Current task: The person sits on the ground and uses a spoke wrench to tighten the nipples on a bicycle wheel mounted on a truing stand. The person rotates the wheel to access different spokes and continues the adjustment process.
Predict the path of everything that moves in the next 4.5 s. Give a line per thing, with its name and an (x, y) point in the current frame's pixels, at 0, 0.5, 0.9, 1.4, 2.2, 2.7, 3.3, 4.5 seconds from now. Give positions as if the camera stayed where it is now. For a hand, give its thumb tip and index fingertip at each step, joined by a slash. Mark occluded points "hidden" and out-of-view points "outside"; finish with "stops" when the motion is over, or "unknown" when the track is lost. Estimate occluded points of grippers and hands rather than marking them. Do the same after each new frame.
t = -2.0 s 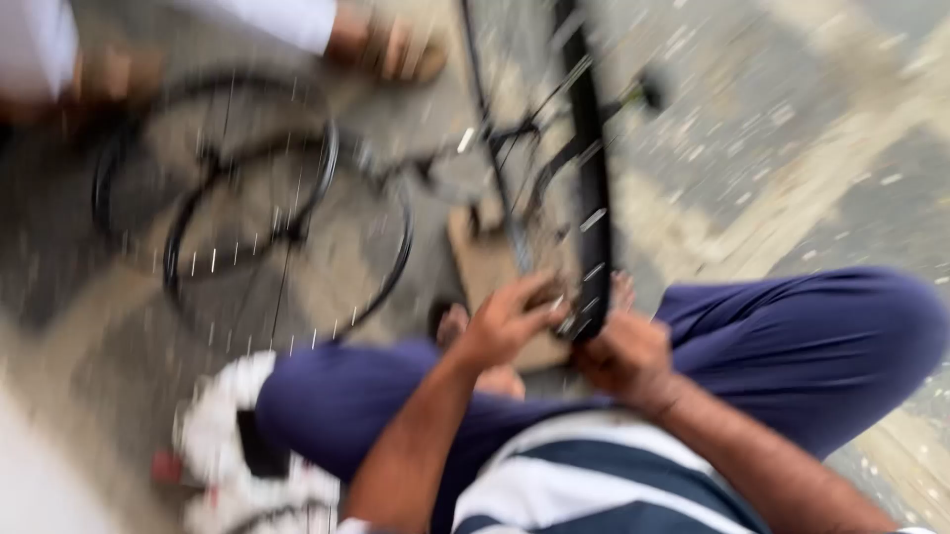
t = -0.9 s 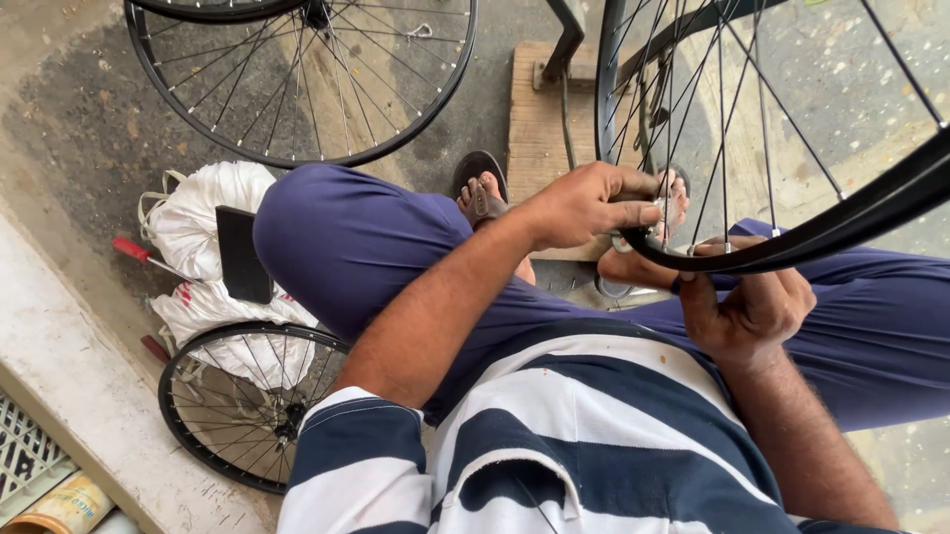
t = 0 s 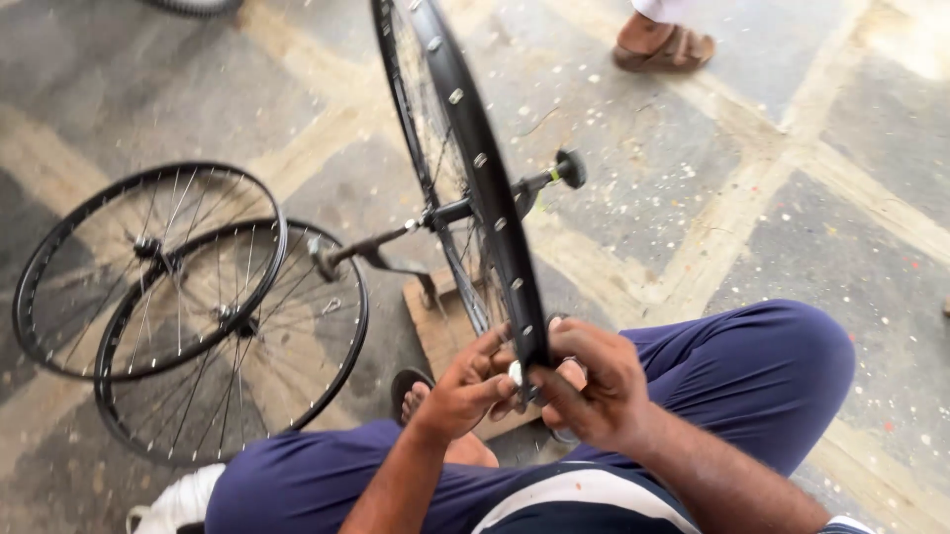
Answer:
black spoked bicycle wheel: (463, 205) (463, 196) (460, 205) (468, 207) (481, 205) (478, 199) (471, 196) (535, 272)
left hand: (515, 382)/(531, 329) (493, 338)/(500, 333) (500, 332)/(502, 330) (507, 332)/(509, 337) (508, 333)/(505, 332) (527, 361)/(536, 350) (523, 364)/(521, 349) (508, 331)/(484, 295)
right hand: (536, 375)/(535, 358) (533, 369)/(517, 365) (519, 382)/(520, 371) (540, 376)/(524, 354) (529, 370)/(519, 343) (547, 358)/(533, 344) (542, 357)/(534, 347) (527, 363)/(514, 344)

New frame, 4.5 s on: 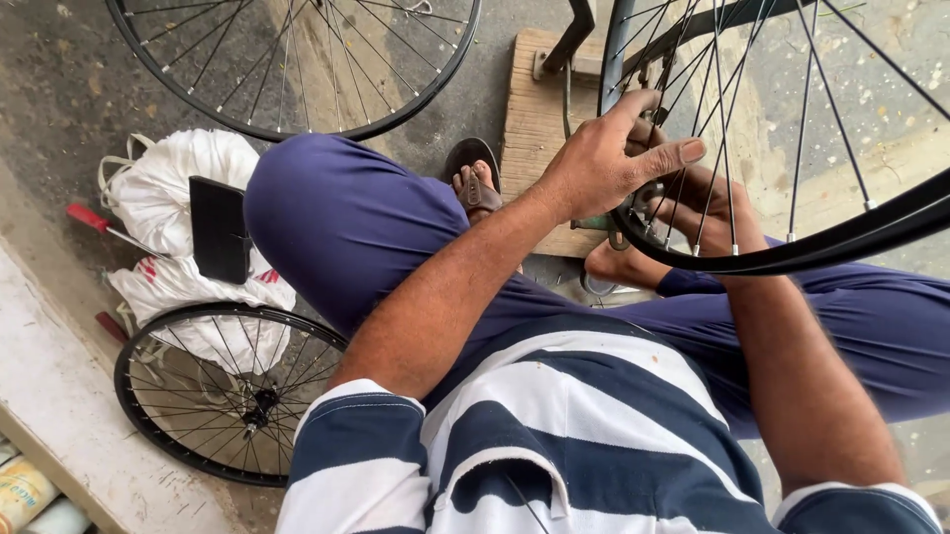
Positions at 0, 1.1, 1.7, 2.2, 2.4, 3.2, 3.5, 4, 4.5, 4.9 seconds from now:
black spoked bicycle wheel: (764, 96) outside outside outside outside outside outside outside (792, 29) (743, 88)
round silver spoke wrench: (650, 200) hidden (626, 215) hidden hidden hidden (633, 197) (628, 198) (633, 211) (651, 188)
left hand: (693, 155)/(652, 94) (675, 146)/(647, 103) (662, 124)/(647, 128) (631, 130)/(637, 136) (640, 144)/(636, 138) (654, 164)/(646, 145) (639, 204)/(652, 184) (635, 209)/(647, 188) (622, 193)/(624, 170) (664, 150)/(641, 107)
right hand: (654, 205)/(647, 175) (602, 202)/(614, 133) (619, 228)/(615, 205) (626, 188)/(620, 172) (632, 201)/(635, 193) (641, 209)/(635, 201) (663, 215)/(658, 196) (668, 207)/(666, 194) (641, 208)/(638, 173) (657, 196)/(660, 167)

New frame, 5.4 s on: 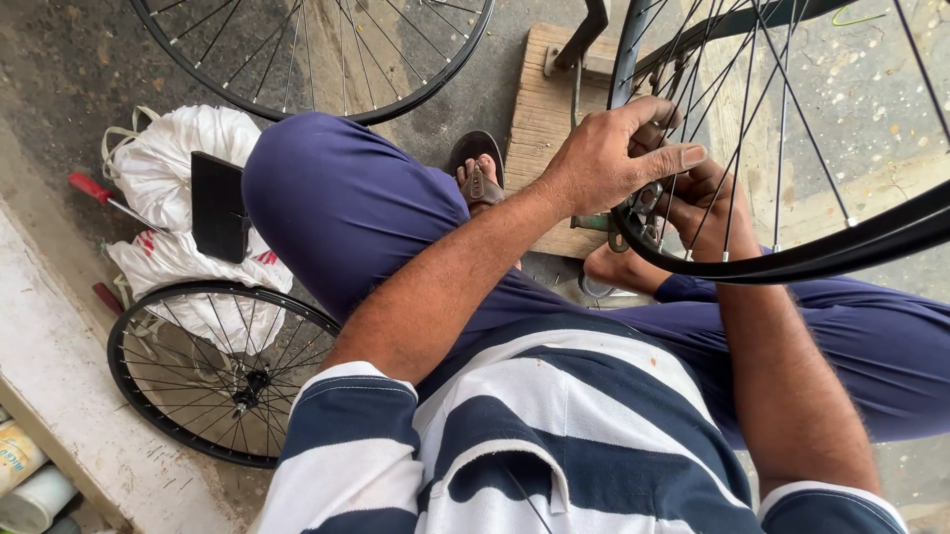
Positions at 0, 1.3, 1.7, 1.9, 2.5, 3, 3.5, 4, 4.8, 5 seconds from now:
black spoked bicycle wheel: (775, 104) (788, 99) (787, 104) (792, 97) (878, 99) (784, 122) (823, 109) (772, 136) (776, 145) (772, 149)
round silver spoke wrench: (649, 199) (658, 197) (646, 201) (651, 203) (697, 160) (693, 175) (682, 188) (662, 198) (657, 205) (663, 199)
left hand: (698, 159)/(674, 123) (697, 163)/(674, 128) (698, 164)/(671, 126) (700, 165)/(674, 128) (785, 294)/(768, 225) (633, 255)/(643, 226) (710, 287)/(698, 241) (627, 257)/(631, 225) (642, 254)/(643, 231) (622, 255)/(622, 219)
right hand: (648, 192)/(649, 155) (662, 208)/(664, 184) (643, 234)/(639, 197) (635, 270)/(644, 191) (693, 168)/(712, 145) (695, 185)/(711, 163) (662, 201)/(661, 197) (661, 207)/(651, 206) (656, 218)/(648, 217) (655, 201)/(648, 213)

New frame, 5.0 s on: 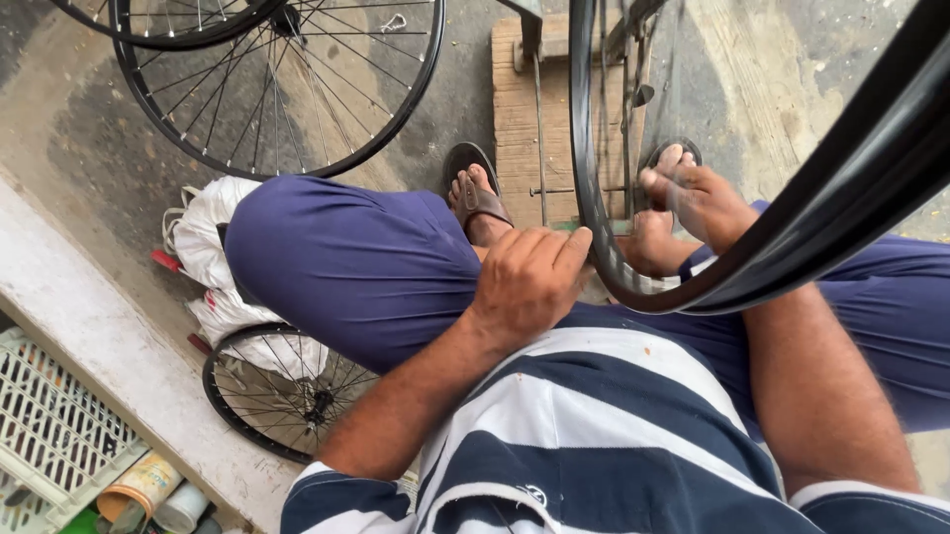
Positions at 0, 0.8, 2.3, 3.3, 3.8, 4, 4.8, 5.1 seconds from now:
black spoked bicycle wheel: (739, 119) (731, 95) (736, 66) (714, 49) (742, 56) (752, 53) (744, 68) (729, 73)
round silver spoke wrench: (655, 174) (673, 143) (627, 156) (653, 225) (670, 188) (667, 165) (639, 190) (635, 180)
left hand: (590, 261)/(582, 226) (585, 206)/(579, 178) (633, 112)/(632, 74) (660, 214)/(672, 196) (641, 122)/(635, 114) (656, 131)/(645, 143) (654, 173)/(665, 145) (637, 208)/(659, 170)
right hand: (645, 179)/(642, 191) (666, 156)/(674, 120) (630, 157)/(635, 140) (655, 265)/(674, 253) (685, 185)/(684, 163) (676, 163)/(681, 127) (669, 202)/(664, 179) (648, 242)/(641, 200)

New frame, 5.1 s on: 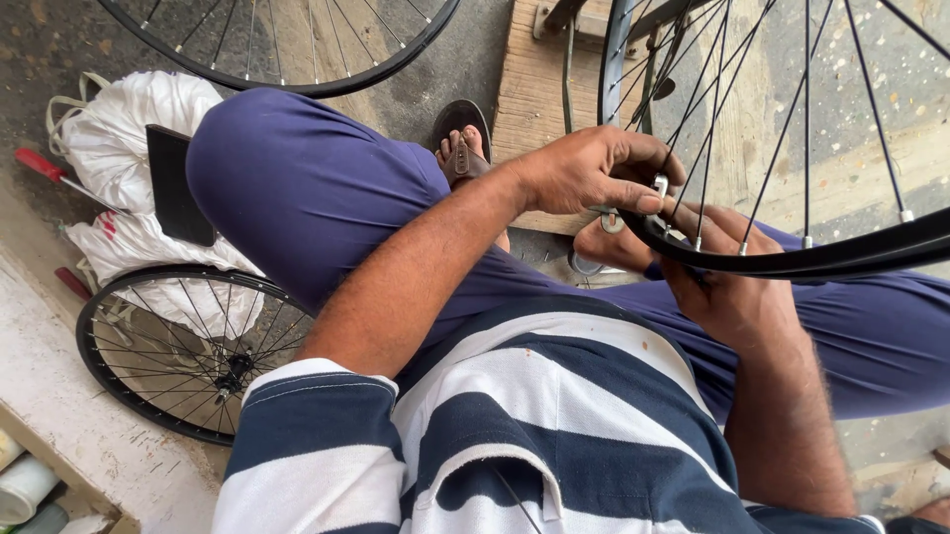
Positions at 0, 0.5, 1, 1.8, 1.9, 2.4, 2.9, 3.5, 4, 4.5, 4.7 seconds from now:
black spoked bicycle wheel: (775, 104) (783, 107) (780, 112) (789, 100) (788, 96) (789, 68) (779, 76) (777, 102) stops
round silver spoke wrench: (659, 188) (670, 192) (671, 204) (702, 228) (681, 216) (639, 184) (652, 184) (667, 184) (656, 185) (651, 189) (657, 177)
left hand: (661, 213)/(678, 184) (689, 193)/(670, 167) (670, 209)/(696, 194) (698, 244)/(718, 227) (693, 243)/(680, 216) (661, 134)/(640, 131) (723, 155)/(686, 109) (675, 132)/(667, 123) (677, 132)/(666, 126) (676, 130)/(662, 125) (678, 185)/(653, 153)
right hand: (662, 247)/(667, 206) (651, 242)/(666, 233) (664, 256)/(678, 236) (706, 264)/(721, 255) (680, 262)/(692, 256) (617, 239)/(643, 182) (680, 157)/(697, 142) (675, 184)/(670, 157) (659, 182)/(660, 165) (678, 188)/(662, 165) (676, 204)/(685, 175)

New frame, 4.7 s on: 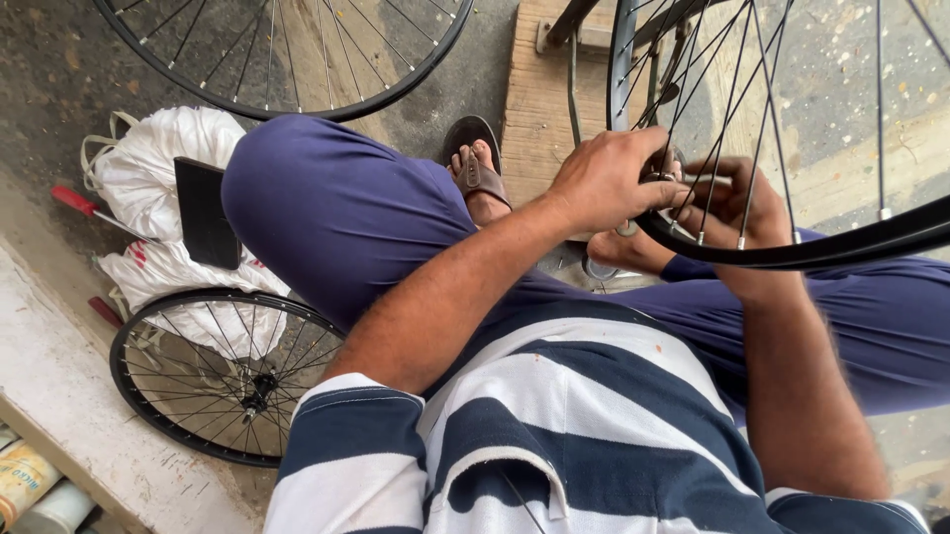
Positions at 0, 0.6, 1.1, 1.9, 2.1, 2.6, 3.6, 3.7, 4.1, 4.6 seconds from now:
black spoked bicycle wheel: (778, 104) (797, 86) (803, 85) (788, 104) (789, 100) (793, 93) (795, 80) (785, 79) (777, 86) (777, 97)
round silver spoke wrench: (663, 181) (707, 225) (704, 204) (669, 195) (673, 201) (655, 202) (661, 216) (660, 208) (649, 181) (648, 182)
left hand: (685, 188)/(659, 157) (702, 234)/(725, 214) (700, 205)/(724, 176) (670, 216)/(685, 182) (669, 218)/(686, 187) (677, 211)/(659, 185) (655, 139)/(643, 139) (662, 124)/(648, 111) (657, 143)/(645, 137) (663, 148)/(654, 142)
right hand: (684, 207)/(691, 177) (721, 258)/(733, 248) (713, 254)/(729, 245) (723, 258)/(746, 242) (721, 259)/(746, 240) (686, 265)/(688, 250) (683, 240)/(663, 200) (670, 230)/(658, 195) (649, 208)/(653, 172) (650, 191)/(642, 168)

